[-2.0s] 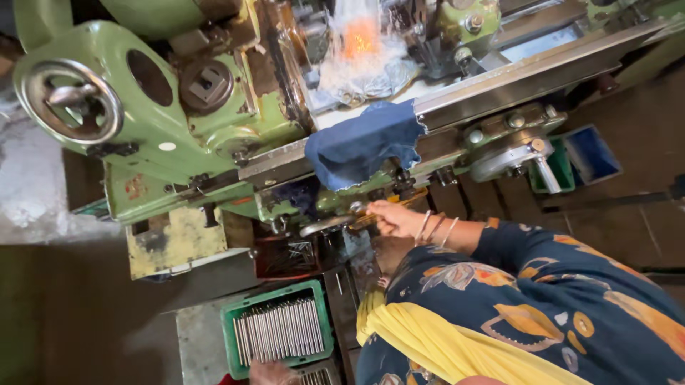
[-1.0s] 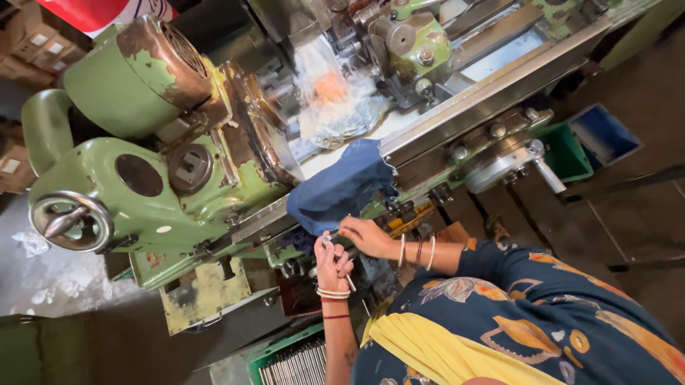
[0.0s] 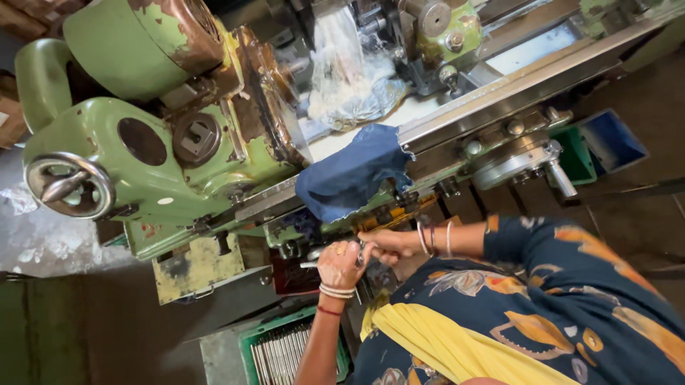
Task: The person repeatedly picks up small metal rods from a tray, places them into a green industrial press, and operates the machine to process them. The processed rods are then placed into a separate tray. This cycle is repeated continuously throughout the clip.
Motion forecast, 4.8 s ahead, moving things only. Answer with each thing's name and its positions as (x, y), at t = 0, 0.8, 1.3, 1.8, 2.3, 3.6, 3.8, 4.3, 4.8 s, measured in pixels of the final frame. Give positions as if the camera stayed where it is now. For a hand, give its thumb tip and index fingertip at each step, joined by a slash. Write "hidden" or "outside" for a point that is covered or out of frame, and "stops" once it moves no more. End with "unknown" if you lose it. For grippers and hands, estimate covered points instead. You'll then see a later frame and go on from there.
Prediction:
small steel rod: (330, 259) (307, 113) (373, 26) (365, 35) (354, 31) (358, 20) (353, 21) (349, 36) (344, 32)
small metal clamp collar: (359, 251) (307, 112) (345, 19) (336, 28) (326, 29) (333, 18) (333, 17) (323, 37) (322, 39)
small metal hex key: (397, 180) (515, 15) hidden hidden hidden hidden hidden hidden hidden
left hand: (367, 247)/(353, 259) (319, 75)/(328, 94) outside/(354, 1) (340, 10)/(344, 17) (330, 11)/(333, 19) outside/(339, 10) outside/(346, 11) (324, 12)/(328, 16) (315, 21)/(328, 20)
right hand: (364, 233)/(375, 251) (501, 25)/(504, 20) outside outside outside outside outside outside outside

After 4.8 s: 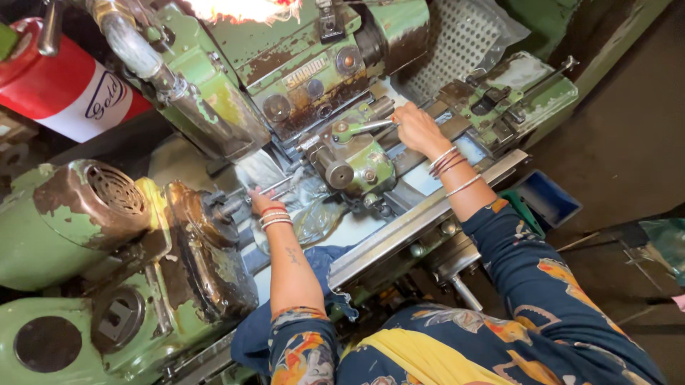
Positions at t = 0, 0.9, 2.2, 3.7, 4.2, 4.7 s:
small steel rod: (273, 187) (270, 186) (272, 183) (282, 154) (281, 155) (276, 174)
left hand: (242, 185)/(256, 179) (239, 185)/(251, 179) (238, 185)/(246, 180) (226, 189)/(241, 180) (219, 198)/(235, 186) (231, 178)/(246, 167)

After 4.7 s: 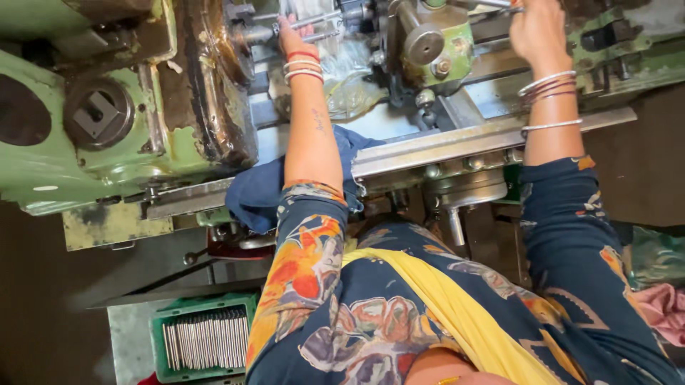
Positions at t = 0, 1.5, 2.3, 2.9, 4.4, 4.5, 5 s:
small steel rod: (310, 21) (297, 27) stops
small metal clamp collar: (280, 27) (264, 30) stops
small metal clamp collar: hidden hidden hidden (232, 299) (294, 233) (283, 238) (268, 249)
small metal hex key: hidden hidden hidden (248, 293) (305, 237) (294, 241) (278, 252)
left hand: outside (349, 37)/(332, 37) (172, 263)/(165, 272) (239, 300)/(221, 296) outside outside outside

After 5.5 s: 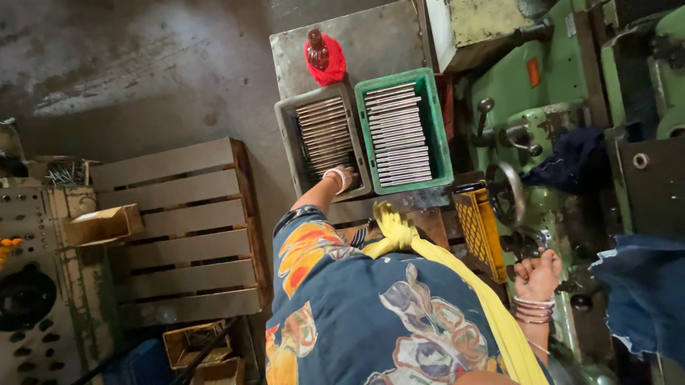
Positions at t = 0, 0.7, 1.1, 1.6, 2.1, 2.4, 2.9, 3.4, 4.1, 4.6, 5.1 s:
small steel rod: hidden hidden hidden (492, 228) (550, 246) (543, 247) (659, 313) outside outside outside outside
small metal clamp collar: (543, 237) (544, 250) (537, 230) (519, 214) (551, 241) (538, 257) (587, 322) outside outside outside outside
left hand: (355, 177)/(353, 177) (349, 185)/(346, 182) (381, 128)/(384, 127) (517, 226)/(535, 210) (553, 248)/(564, 238) (556, 273)/(562, 259) (647, 365)/(639, 346) outside outside outside outside
right hand: (553, 246)/(543, 248) (557, 265)/(548, 267) (531, 244)/(530, 247) (521, 229)/(511, 229) (557, 255)/(552, 253) (543, 263)/(526, 270) (570, 306)/(550, 321) unknown

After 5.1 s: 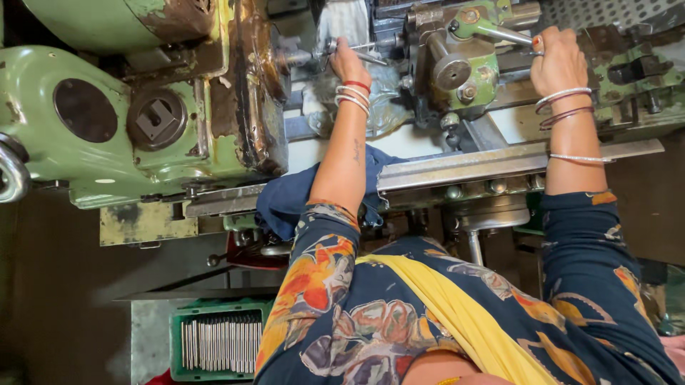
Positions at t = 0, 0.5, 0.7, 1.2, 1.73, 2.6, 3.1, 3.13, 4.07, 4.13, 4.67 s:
steel lever with black knob: (505, 34) (506, 35) (501, 46) (519, 25) (518, 20) (515, 38) (515, 38) (515, 38) hidden hidden hidden
small steel rod: (362, 46) (362, 46) (352, 53) (359, 65) (365, 75) (373, 89) (337, 148) (334, 153) (258, 280) (262, 288) (299, 265)
small steel rod: (362, 56) (359, 54) (348, 48) (352, 49) (351, 41) (345, 49) (345, 49) (345, 49) hidden hidden hidden
small metal clamp collar: (320, 52) (320, 52) hidden hidden hidden hidden (277, 112) (276, 113) (258, 280) (263, 289) (298, 235)
small metal clamp collar: (332, 46) (329, 43) (318, 45) (325, 49) (324, 45) (313, 53) (313, 53) (313, 53) hidden hidden hidden
small metal hex key: hidden hidden hidden hidden hidden hidden hidden hidden (268, 284) (271, 293) (306, 267)
left hand: (334, 25)/(346, 33) (331, 23)/(337, 30) (320, 24)/(324, 22) (318, 24)/(333, 23) (315, 21)/(328, 21) (379, 75)/(364, 70) (308, 108)/(288, 89) (286, 122)/(268, 103) (261, 286)/(247, 280) (263, 295)/(251, 288) (280, 285)/(272, 281)
right hand: (540, 46)/(543, 42) (540, 43)/(539, 41) (526, 61)/(527, 59) (556, 36)/(551, 30) (558, 27)/(551, 25) outside (532, 196)/(541, 190) (516, 203)/(527, 201) (266, 277)/(268, 284) (266, 291)/(270, 300) (299, 245)/(300, 245)

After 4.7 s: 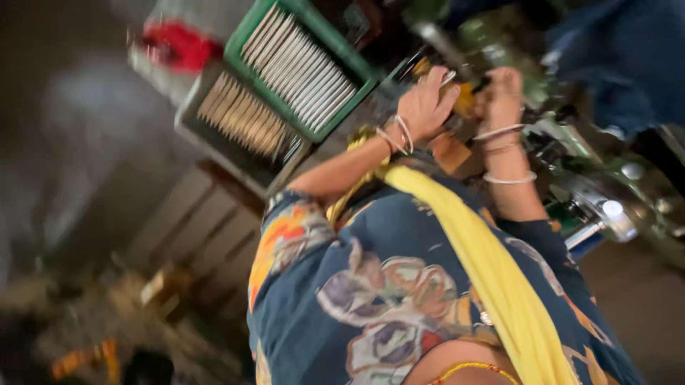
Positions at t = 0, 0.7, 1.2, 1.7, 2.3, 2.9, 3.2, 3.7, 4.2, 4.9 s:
small steel rod: hidden hidden hidden hidden hidden (423, 90) (420, 90) (414, 90) (343, 99) outside
small metal clamp collar: (492, 53) (544, 93) (549, 101) (489, 86) (485, 79) (444, 51) (430, 63) (401, 87) (371, 112) outside
small metal hex key: (493, 96) (542, 108) (547, 116) (492, 100) (487, 94) hidden hidden hidden (453, 163) hidden
right hand: (500, 66)/(498, 67) (553, 106)/(544, 114) (555, 115)/(549, 125) (502, 95)/(497, 103) (494, 92)/(487, 100) (472, 58)/(467, 64) (475, 58)/(467, 75) (441, 133)/(447, 154) (444, 167)/(443, 165) outside

